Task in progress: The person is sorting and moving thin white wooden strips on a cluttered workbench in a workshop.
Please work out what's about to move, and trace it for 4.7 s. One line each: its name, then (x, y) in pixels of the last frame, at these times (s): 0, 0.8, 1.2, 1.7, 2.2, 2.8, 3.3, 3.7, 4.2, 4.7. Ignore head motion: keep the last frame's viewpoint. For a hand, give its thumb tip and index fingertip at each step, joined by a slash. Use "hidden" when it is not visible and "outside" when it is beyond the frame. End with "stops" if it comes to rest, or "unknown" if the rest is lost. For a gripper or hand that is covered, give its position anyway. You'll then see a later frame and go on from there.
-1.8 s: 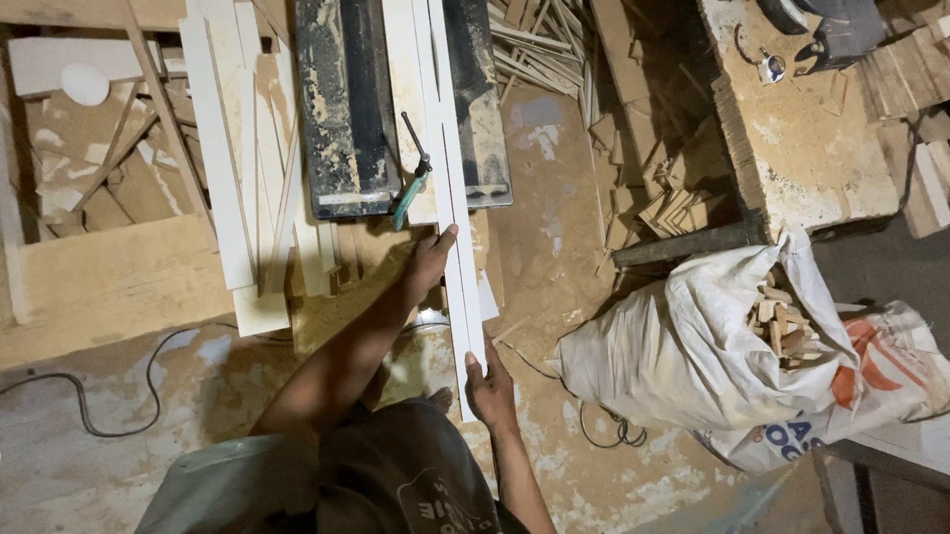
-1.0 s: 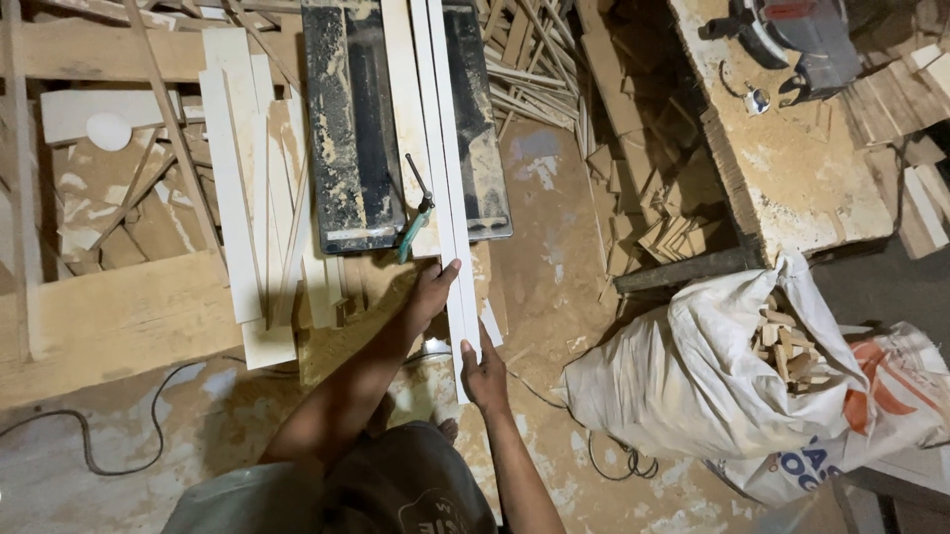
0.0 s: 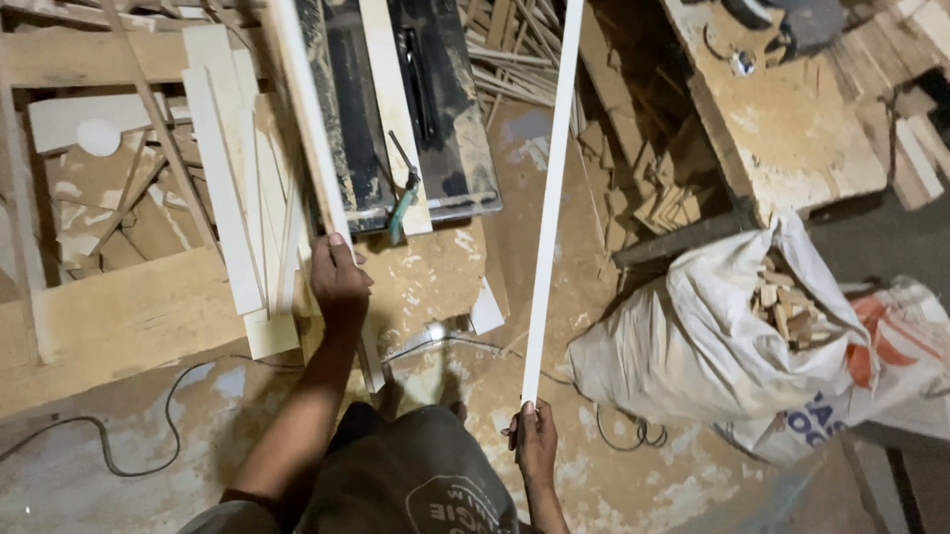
long thin white strip: (315, 141) (335, 144) (340, 166) stops
long thin white strip: (554, 185) (512, 283) (457, 314) (470, 262) (101, 212) (98, 202) stops
short wide white plank: (223, 190) (223, 190) (223, 190) (223, 190) (223, 190) (223, 190) (211, 169) (195, 218) (200, 250) (209, 276)
left hand: (332, 239)/(350, 250) (367, 236)/(336, 224) (474, 306)/(468, 314) (486, 309)/(479, 295) (147, 300)/(104, 280) (199, 234)/(190, 235) (245, 273)/(211, 272) (235, 290)/(183, 292) (230, 362)/(180, 346) (327, 289)/(295, 281)
right hand: (528, 405)/(519, 401) (537, 479)/(520, 481) (519, 527)/(506, 527) (517, 492)/(512, 481) (361, 401)/(362, 361) (435, 402)/(450, 403) (472, 429)/(477, 425) (453, 405)/(466, 399) (514, 444)/(505, 441) (494, 423)/(505, 417)

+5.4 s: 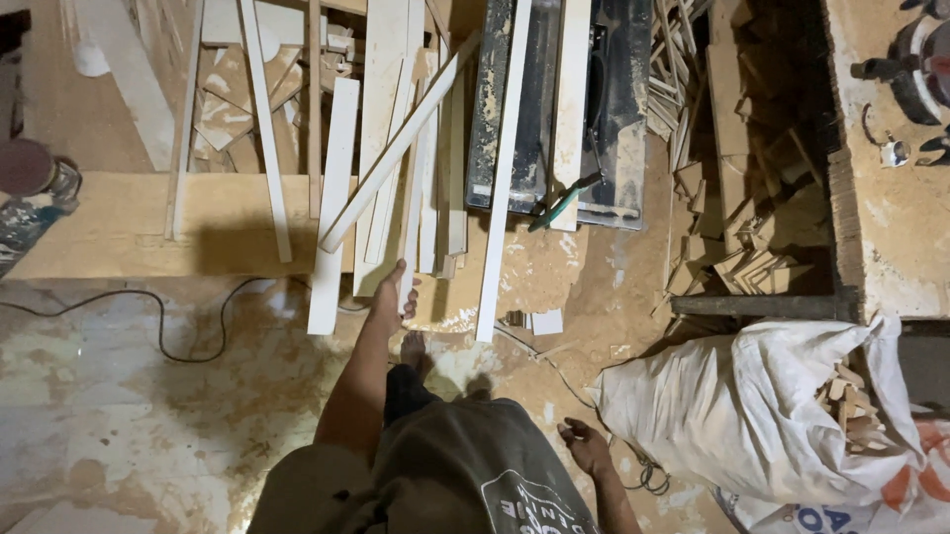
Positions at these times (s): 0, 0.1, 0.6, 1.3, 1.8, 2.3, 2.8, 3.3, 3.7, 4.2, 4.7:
white wooden slat: (416, 185) (420, 196) (502, 200) (680, 294) (597, 302) (597, 280) (599, 259) (601, 230) (605, 210) (610, 185) (609, 171)
left hand: (403, 260)/(422, 283) (402, 279)/(427, 303) (510, 358)/(516, 364) (687, 350)/(662, 327) (604, 307)/(596, 312) (620, 287)/(608, 297) (615, 264)/(601, 283) (599, 261)/(586, 280) (599, 243)/(584, 266) (618, 233)/(582, 244) (614, 233)/(592, 246)
right hand: (559, 424)/(564, 419) (566, 417)/(571, 415) (545, 380)/(540, 360) (624, 419)/(659, 395) (594, 428)/(600, 400) (595, 399)/(598, 377) (596, 375)/(601, 354) (602, 343)/(606, 322) (602, 319)/(607, 300) (607, 293)/(611, 275) (599, 270)/(605, 255)

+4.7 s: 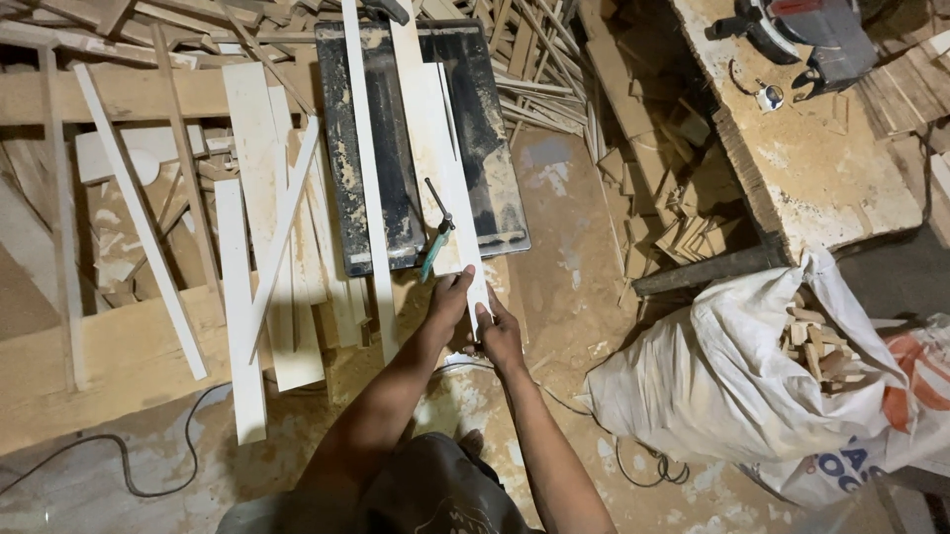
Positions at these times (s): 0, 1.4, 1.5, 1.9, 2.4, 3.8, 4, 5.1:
white wooden slat: (459, 205) (450, 162) (448, 158) (448, 147) (492, 175) (491, 330) (484, 320) (475, 270)
left hand: (478, 264)/(473, 278) (464, 264)/(464, 276) (464, 266)/(466, 276) (466, 266)/(466, 273) (471, 299)/(476, 301) (494, 317)/(483, 335) (485, 303)/(473, 322) (490, 319)/(484, 334)
right hand: (477, 302)/(484, 284) (472, 262)/(470, 262) (471, 258)/(468, 258) (471, 250)/(467, 254) (502, 299)/(498, 300) (522, 466)/(531, 428) (514, 454)/(518, 418) (502, 393)/(507, 368)

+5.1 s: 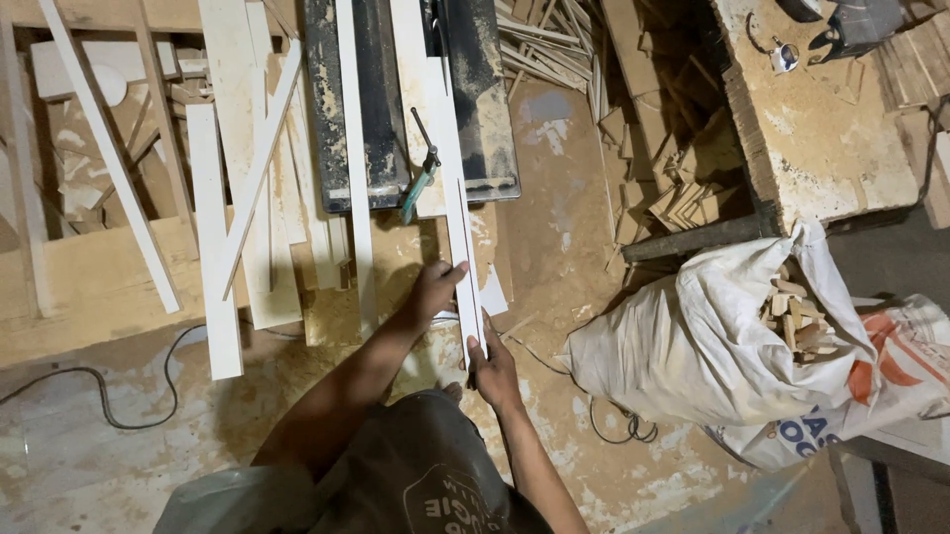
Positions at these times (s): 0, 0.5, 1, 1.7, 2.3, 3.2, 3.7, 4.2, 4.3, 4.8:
white wooden slat: (457, 212) (455, 187) (452, 168) (449, 137) (454, 99) (375, 62) (392, 108) stops
narrow white wooden strip: (260, 169) (260, 169) (260, 169) (260, 169) (260, 169) (260, 169) (260, 169) (255, 151) (242, 132) (556, 161)
left hand: (468, 261)/(462, 278) (466, 251)/(460, 271) (461, 230)/(457, 250) (465, 210)/(461, 235) (460, 230)/(456, 246) (372, 193)/(354, 183) (266, 203)/(253, 200) (243, 225)/(222, 223) (236, 229)/(229, 233) (524, 317)/(544, 309)
right hand: (475, 334)/(483, 311) (467, 307)/(475, 285) (465, 284)/(474, 262) (465, 251)/(473, 232) (454, 241)/(464, 225) (596, 221)/(618, 231) (573, 249)/(590, 247) unknown

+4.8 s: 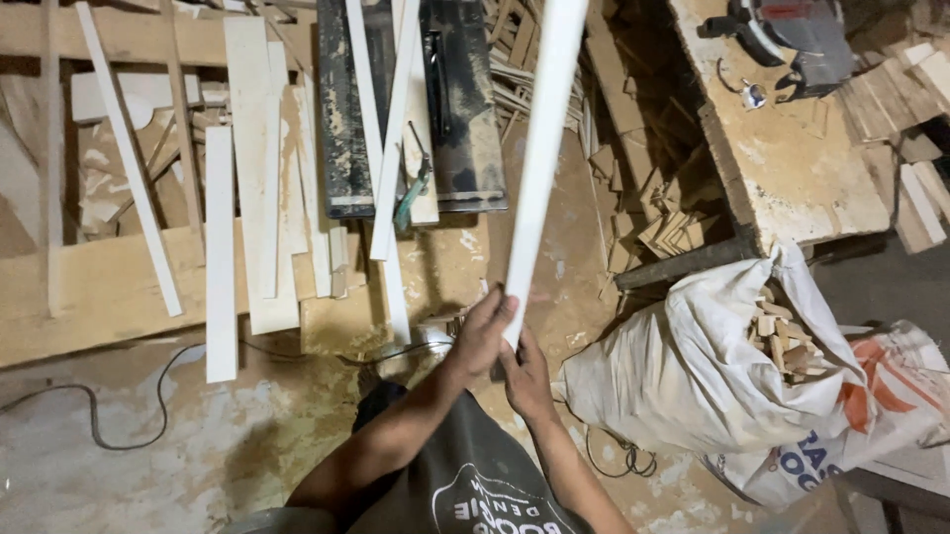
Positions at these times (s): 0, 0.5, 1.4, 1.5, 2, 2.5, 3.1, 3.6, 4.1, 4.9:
narrow white wooden strip: (540, 163) (528, 276) (469, 281) (469, 282) (458, 274) (452, 258) (446, 209) (439, 143) (435, 89) (490, 144)
left hand: (509, 296)/(529, 293) (395, 222)/(374, 221) (402, 228)/(390, 221) (408, 232)/(393, 219) (373, 255)/(360, 216) (434, 270)/(425, 257) (447, 301)/(431, 282) (433, 298)/(417, 273) (424, 301)/(407, 273) (451, 234)/(480, 212)
right hand: (498, 342)/(498, 318) (527, 393)/(517, 392) (485, 389)/(477, 373) (486, 389)/(479, 372) (475, 383)/(477, 362) (462, 372)/(466, 350) (457, 310)/(457, 298) (450, 248)/(450, 247) (445, 201)/(438, 219) (488, 293)/(477, 310)

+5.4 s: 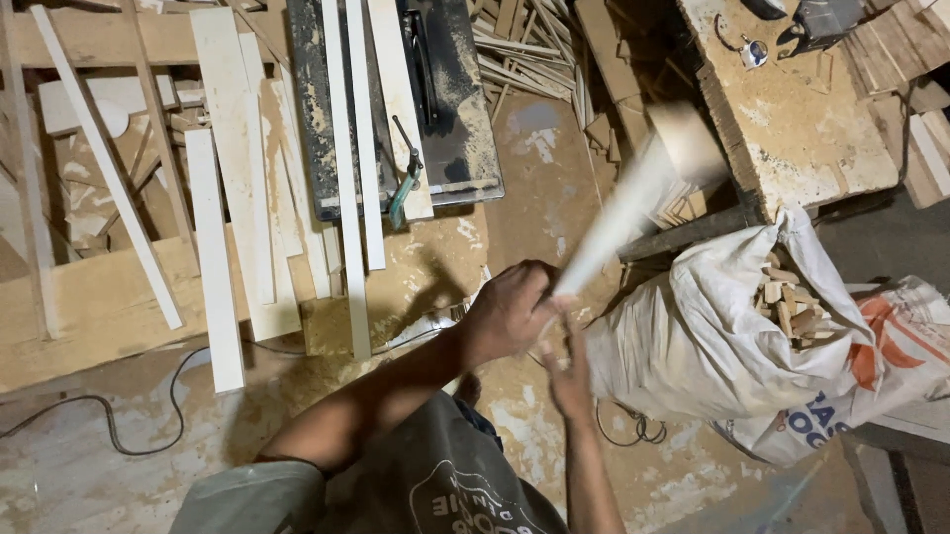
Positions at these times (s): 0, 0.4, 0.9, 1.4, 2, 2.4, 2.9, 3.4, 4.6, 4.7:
narrow white wooden strip: (616, 223) (455, 281) (444, 235) (429, 126) (427, 76) (400, 107) (367, 122) stops
cream wooden plank: (309, 190) (309, 190) (309, 190) (309, 190) (309, 190) (309, 190) (309, 190) (309, 190) (309, 141) (399, 136)
left hand: (562, 295)/(557, 283) (455, 246)/(449, 264) (446, 235)/(443, 254) (442, 244)/(440, 261) (441, 249)/(435, 253) (338, 242)/(325, 237) (363, 248)/(362, 238) (271, 258)/(261, 258) (336, 276)/(307, 275) (396, 293)/(370, 293)
right hand: (545, 346)/(565, 314) (484, 403)/(475, 384) (464, 351)/(461, 337) (447, 237)/(449, 233) (446, 201)/(440, 215) (420, 273)/(414, 279) (361, 240)/(380, 231) (362, 292)/(395, 256) (413, 333)/(418, 308) (418, 333)/(414, 314)

